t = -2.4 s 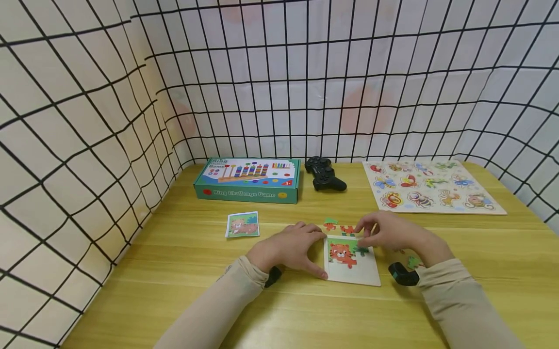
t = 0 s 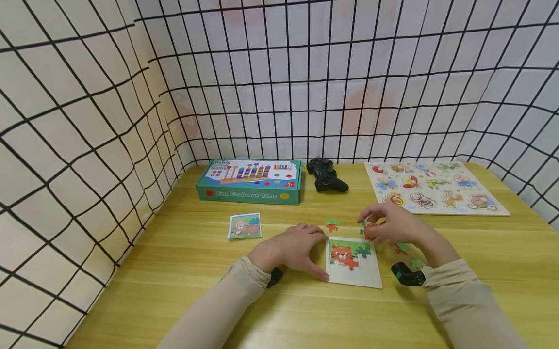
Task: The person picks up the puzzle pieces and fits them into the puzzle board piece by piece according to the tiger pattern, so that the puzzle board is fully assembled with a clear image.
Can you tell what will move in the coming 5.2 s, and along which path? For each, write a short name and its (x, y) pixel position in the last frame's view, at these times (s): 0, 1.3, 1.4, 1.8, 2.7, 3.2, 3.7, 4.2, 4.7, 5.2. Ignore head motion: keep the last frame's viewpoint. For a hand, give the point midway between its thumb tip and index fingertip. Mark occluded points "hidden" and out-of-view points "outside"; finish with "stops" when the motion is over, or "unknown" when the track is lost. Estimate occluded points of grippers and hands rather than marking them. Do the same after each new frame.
orange tiger-body puzzle piece: (369, 232) (364, 262) stops
right hand: (363, 228) (367, 258) (367, 258) (367, 259) (364, 261) (365, 259) (376, 251) (405, 244) (400, 246) (401, 246)

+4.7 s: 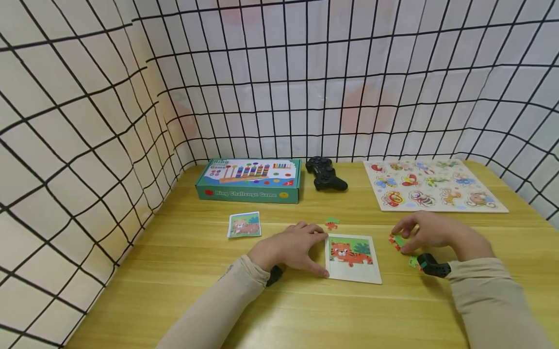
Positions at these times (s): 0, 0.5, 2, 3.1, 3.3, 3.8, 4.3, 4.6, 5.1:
green and orange tiger-belly puzzle piece: (397, 241) (398, 244) (365, 255) (351, 268) stops
right hand: (399, 244) (400, 244) (369, 252) (357, 266) stops

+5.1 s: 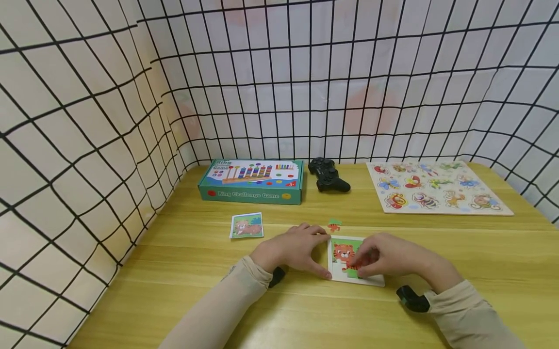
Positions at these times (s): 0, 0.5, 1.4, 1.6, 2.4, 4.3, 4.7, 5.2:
green corner puzzle piece with paw: hidden hidden (420, 259) (417, 257) (394, 247) (344, 261) (343, 263) (340, 268)
right hand: (357, 269) (390, 260) (422, 261) (419, 256) (394, 242) (346, 261) stops

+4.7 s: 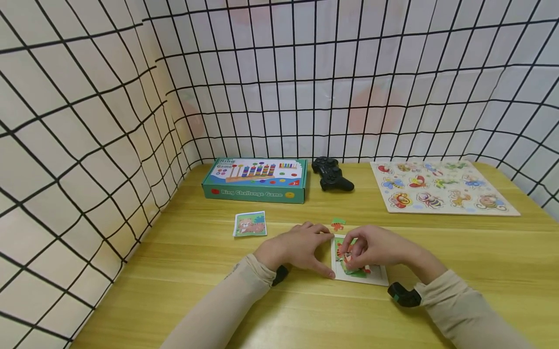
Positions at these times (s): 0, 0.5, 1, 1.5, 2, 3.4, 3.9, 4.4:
orange and green corner puzzle piece: (338, 225) (338, 225) (338, 225) (338, 225) (338, 224) (375, 258) (373, 270) hidden
right hand: (349, 260) (346, 262) (346, 266) (349, 253) (339, 222) (375, 258) (375, 265) unknown

